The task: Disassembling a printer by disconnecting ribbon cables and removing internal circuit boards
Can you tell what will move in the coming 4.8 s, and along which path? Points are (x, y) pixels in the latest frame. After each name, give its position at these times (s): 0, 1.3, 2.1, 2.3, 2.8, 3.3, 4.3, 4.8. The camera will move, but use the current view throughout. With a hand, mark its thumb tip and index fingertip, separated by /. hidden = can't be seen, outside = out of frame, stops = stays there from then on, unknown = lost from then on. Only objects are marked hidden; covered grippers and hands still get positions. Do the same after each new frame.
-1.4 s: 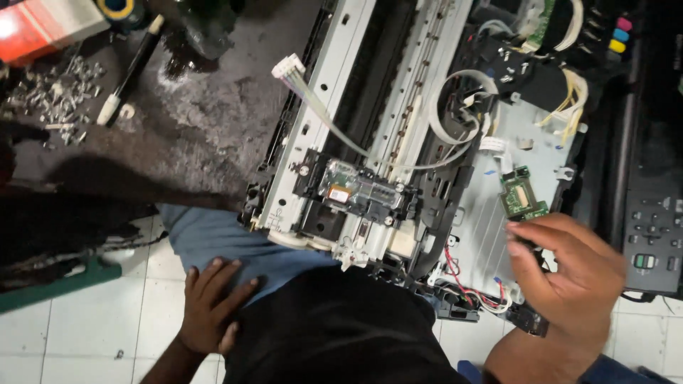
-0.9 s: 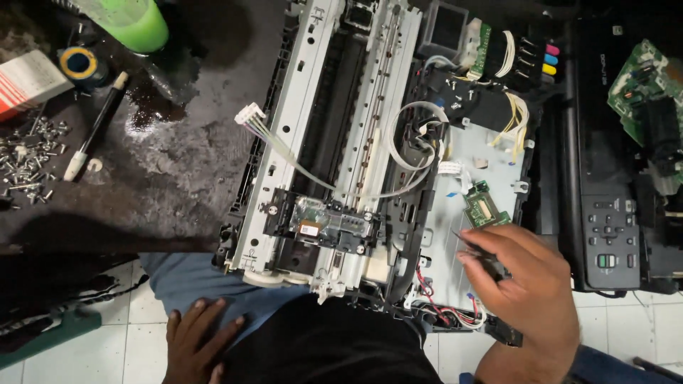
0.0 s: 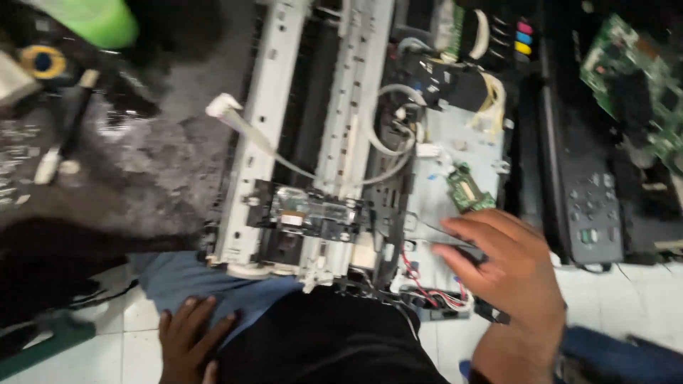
grey ribbon cable with white connector: (312, 176) (342, 124) (345, 107) (334, 123) (327, 151) stops
left hand: (220, 363)/(231, 318) (215, 361)/(230, 318) (217, 359)/(230, 315) (218, 362)/(232, 319) outside/(267, 380) unknown
right hand: (433, 247)/(446, 228) (368, 149)/(378, 153) (361, 127)/(362, 133) (350, 141)/(352, 140) (367, 147)/(377, 123) (489, 137)/(495, 130) (433, 112)/(434, 108) (389, 14)/(374, 3)

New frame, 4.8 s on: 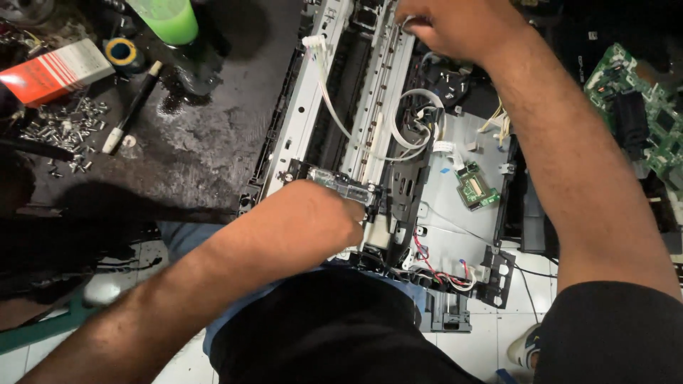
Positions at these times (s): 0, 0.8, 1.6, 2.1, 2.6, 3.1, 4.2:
thin black wire with looped end: (379, 91) (379, 90) (383, 100) (384, 103) (372, 115) stops
left hand: (324, 231)/(333, 245) (329, 235)/(337, 251) (331, 241)/(342, 246) (330, 233)/(338, 246) (286, 190)/(290, 174) (268, 190)/(254, 168) (281, 217)/(288, 162)
right hand: (414, 32)/(402, 22) (398, 10)/(423, 17) (389, 5)/(413, 16) (441, 45)/(431, 54) (450, 174)/(452, 162) (391, 237)/(382, 195) (382, 248)/(371, 190)

